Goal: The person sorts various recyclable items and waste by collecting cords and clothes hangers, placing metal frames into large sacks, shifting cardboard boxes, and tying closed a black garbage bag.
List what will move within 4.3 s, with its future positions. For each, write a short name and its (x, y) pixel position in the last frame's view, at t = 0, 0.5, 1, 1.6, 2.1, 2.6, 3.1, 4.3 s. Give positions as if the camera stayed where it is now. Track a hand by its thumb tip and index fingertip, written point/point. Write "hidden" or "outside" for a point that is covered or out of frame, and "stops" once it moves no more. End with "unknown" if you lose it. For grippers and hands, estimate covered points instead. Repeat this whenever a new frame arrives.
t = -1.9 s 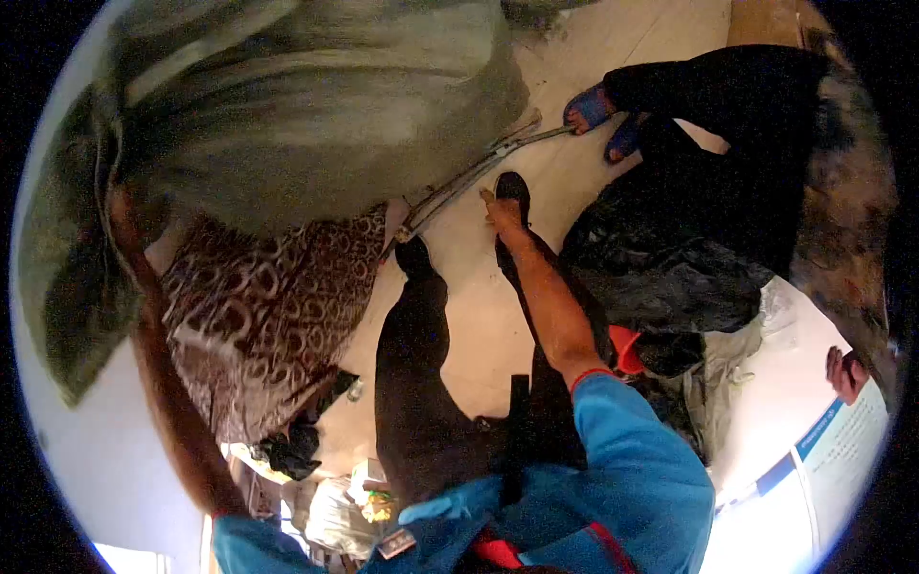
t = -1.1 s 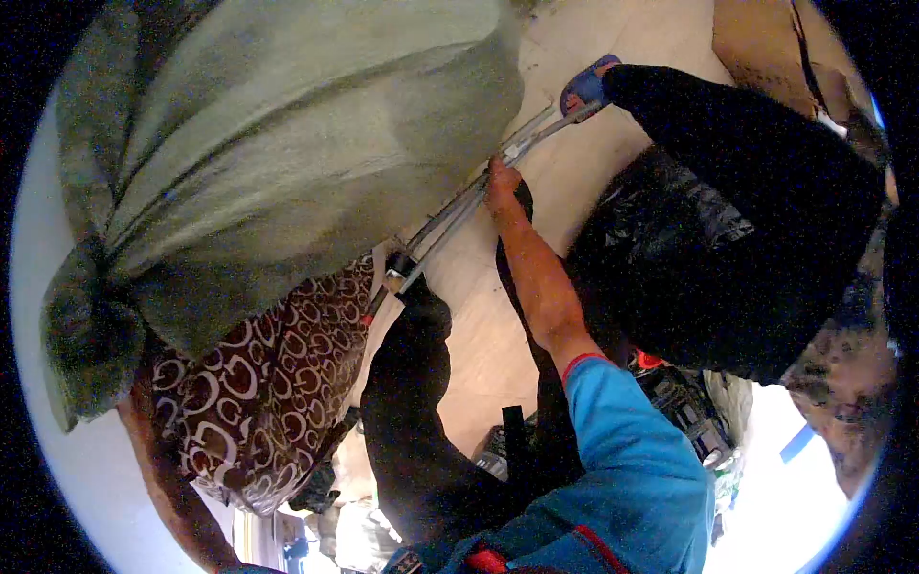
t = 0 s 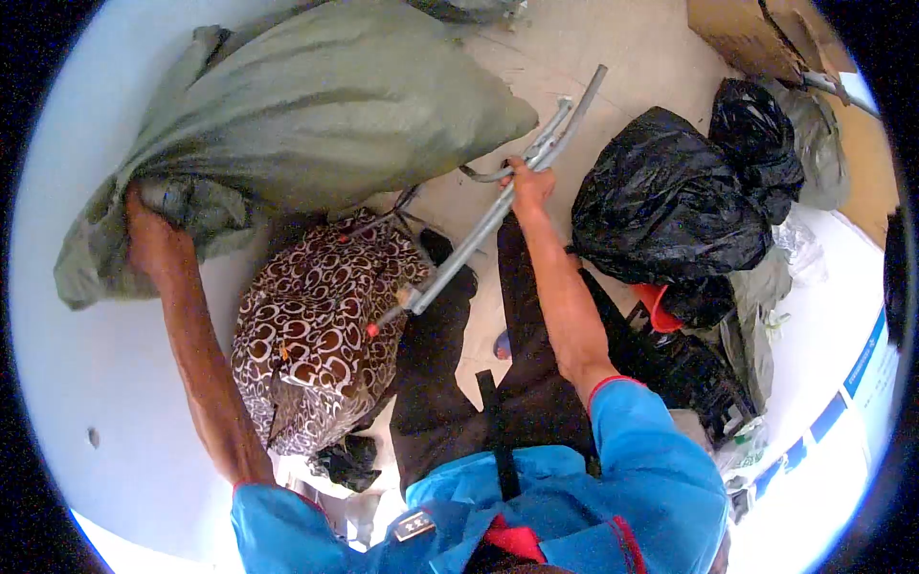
full olive woven sack: (323, 115) (249, 112) (280, 86) (373, 72) (359, 86) hidden hidden hidden
gray tubular metal frame: (495, 208) (472, 209) (566, 200) hidden hidden hidden hidden hidden
open olive woven sack: (474, 9) (474, 9) (474, 9) (474, 9) (474, 9) (474, 9) outside outside
left hand: (147, 186)/(137, 181) (115, 172)/(80, 132) (96, 220)/(73, 201) (255, 184)/(260, 190) (204, 317)/(222, 302) unknown
right hand: (512, 159)/(518, 165) (499, 160)/(509, 164) (613, 175)/(615, 184) unknown

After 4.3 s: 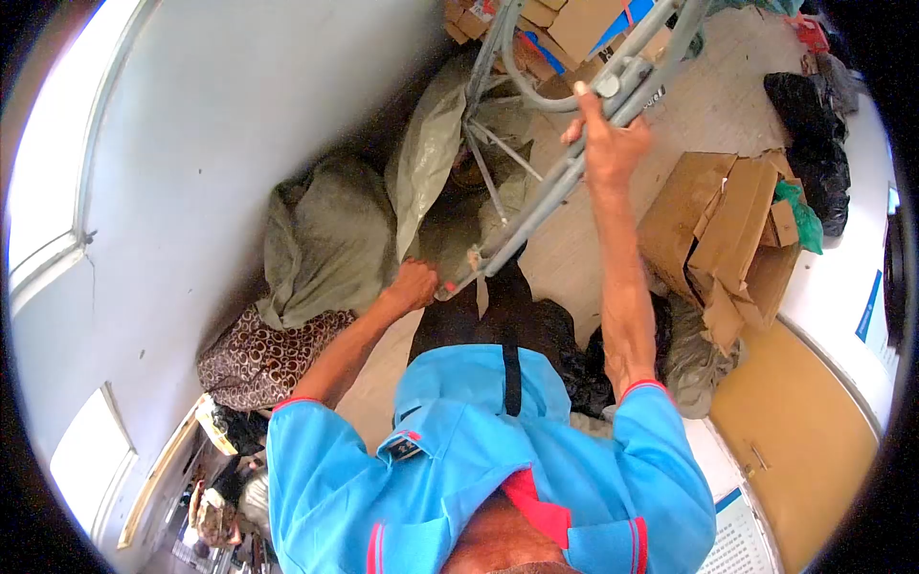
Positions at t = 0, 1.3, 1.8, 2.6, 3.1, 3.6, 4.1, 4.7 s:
gray tubular metal frame: (553, 129) (517, 150) (529, 164) (510, 135) (492, 129) (468, 125) (432, 152) (394, 156)
open olive woven sack: (452, 165) (453, 143) (439, 160) (427, 135) (423, 128) (428, 123) (438, 129) (407, 147)
left hand: (426, 289)/(427, 284) (426, 206)/(416, 175) (375, 156)/(347, 131) (342, 121)/(339, 109) (341, 118)/(337, 110) (358, 126)/(355, 121) (370, 121)/(368, 120) (317, 150)/(316, 143)
right hand: (583, 89)/(592, 100) (527, 183)/(524, 170) (545, 207)/(540, 191) (533, 175)/(528, 155) (514, 155)/(510, 140) (478, 148)/(480, 137) (409, 206)/(416, 180) (403, 206)/(401, 175)

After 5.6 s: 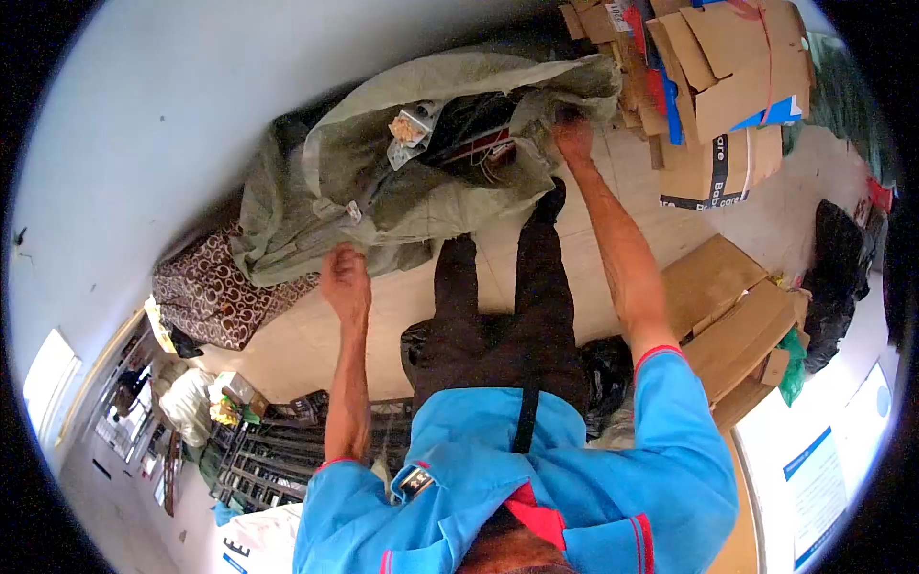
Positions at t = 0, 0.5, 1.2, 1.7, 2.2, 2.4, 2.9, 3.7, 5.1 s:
open olive woven sack: (452, 151) (461, 145) (464, 137) (466, 105) (485, 122) stops
small clear bottle: hidden hidden hidden hidden hidden hidden (499, 196) (477, 293) (666, 326)
left hand: (355, 248)/(333, 240) (369, 219)/(360, 222) (285, 189)/(292, 177) (303, 146)/(308, 133) (343, 210)/(350, 197) (431, 291)/(437, 285) (481, 338)/(474, 336) (493, 361)/(485, 354) (608, 386)/(602, 365)
right hand: (547, 120)/(564, 126) (582, 75)/(585, 76) (674, 72)/(660, 65) (646, 37)/(629, 30) (631, 154)/(620, 153) (561, 248)/(563, 245) (499, 213)/(494, 195) (482, 320)/(481, 305) (680, 372)/(663, 349)

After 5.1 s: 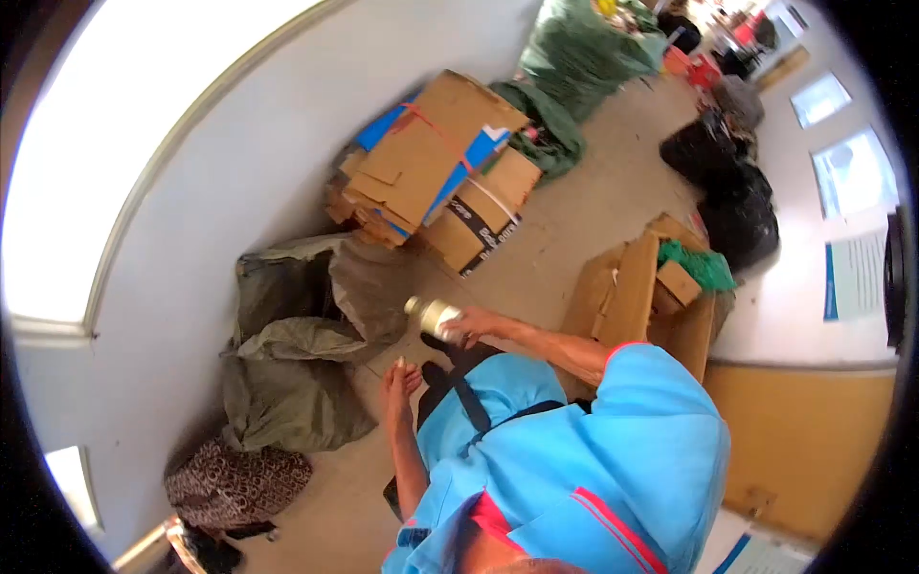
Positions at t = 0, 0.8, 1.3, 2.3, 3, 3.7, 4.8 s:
small clear bottle: (437, 317) (585, 200) (555, 99) hidden hidden hidden hidden
flattened cardboard bundle with red strap: (428, 151) (428, 151) (428, 151) (446, 136) (446, 139) (433, 148) (567, 126)
large open cardboard box with green plastic bag: (643, 304) (643, 304) (643, 304) (643, 304) (643, 304) (643, 304) (609, 323)
left hand: (399, 366)/(405, 364) (439, 333)/(438, 338) (482, 271)/(479, 282) (457, 144)/(452, 148) (454, 135)/(449, 144) (436, 139)/(433, 148) (648, 290)/(639, 289)
right hand: (445, 328)/(446, 331) (588, 192)/(586, 208) (563, 141)/(570, 146) (566, 242)/(560, 247) (542, 245)/(534, 247) (597, 260)/(593, 261) (692, 361)/(694, 362)

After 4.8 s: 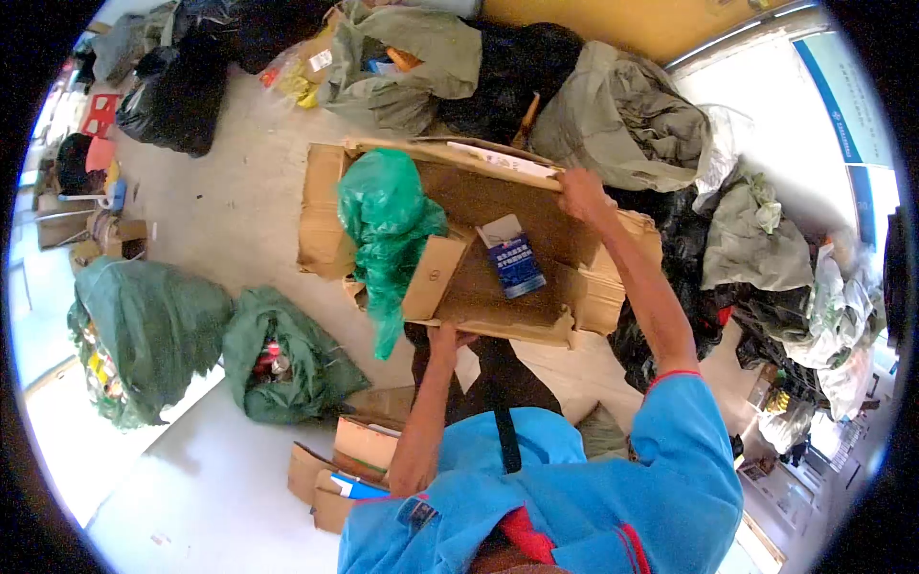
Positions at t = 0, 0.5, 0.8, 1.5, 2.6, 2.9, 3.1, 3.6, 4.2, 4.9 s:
large open cardboard box with green plastic bag: (481, 244) (591, 273) (637, 357) (600, 339) (518, 250) (508, 211) (506, 203) (525, 211) (546, 215) (546, 215)
white plastic shopping bag with green print: hidden (411, 251) (411, 251) (411, 251) (411, 251) (411, 251) (411, 251) (411, 251) (395, 246) (383, 263)
left hand: (458, 315)/(455, 312) (543, 376)/(540, 371) (550, 411)/(535, 400) (537, 395)/(524, 381) (475, 320)/(476, 315) (494, 269)/(501, 279) (506, 253)/(508, 266) (479, 288)/(481, 279) (385, 242)/(381, 255) (411, 313)/(400, 304)
right hand: (564, 196)/(563, 179) (693, 352)/(698, 344) (670, 458)/(675, 451) (649, 426)/(654, 420) (626, 244)/(623, 224) (612, 172)/(615, 157) (605, 157)/(618, 140) (482, 304)/(482, 307) (437, 265)/(436, 270) (429, 318)/(427, 324)

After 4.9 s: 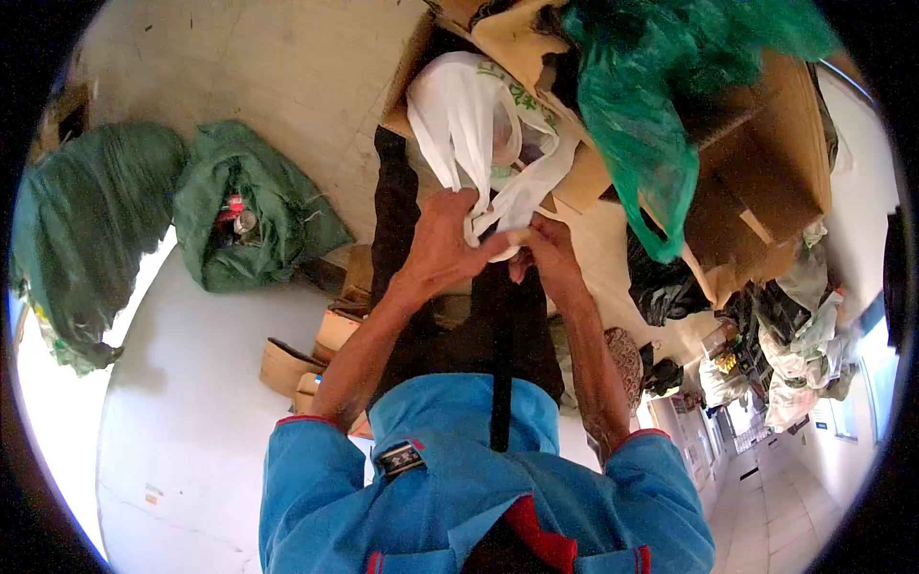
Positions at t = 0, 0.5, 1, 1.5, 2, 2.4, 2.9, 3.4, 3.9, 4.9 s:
large open cardboard box with green plastic bag: (682, 129) (682, 129) (660, 129) (670, 133) (532, 239) (516, 252) (510, 233) (510, 231) (492, 232) (527, 214)
white plastic shopping bag with green print: (485, 136) (509, 203) (283, 304) (237, 287) (217, 273) (263, 200) (322, 131) (336, 123) (325, 135) (293, 148)
white carton with orange lettering: (601, 50) (601, 50) (601, 50) (601, 50) (601, 50) (601, 50) (601, 50) (586, 73) (573, 65) (620, 65)
left hand: (500, 225)/(477, 199) (400, 317)/(389, 291) (217, 418)/(203, 392) (200, 353)/(196, 335) (228, 289)/(236, 277) (332, 260)/(323, 252) (317, 246)/(312, 237) (327, 244)/(323, 236) (319, 238)/(318, 236) (322, 197)/(306, 186)
right hand: (518, 230)/(508, 235) (526, 286)/(513, 287) (675, 202)/(640, 185) (693, 274)/(686, 260) (544, 383)/(539, 367) (536, 359)/(517, 352) (732, 165)/(730, 165) (682, 123)/(680, 124) (668, 150)/(673, 132) (614, 325)/(618, 330)

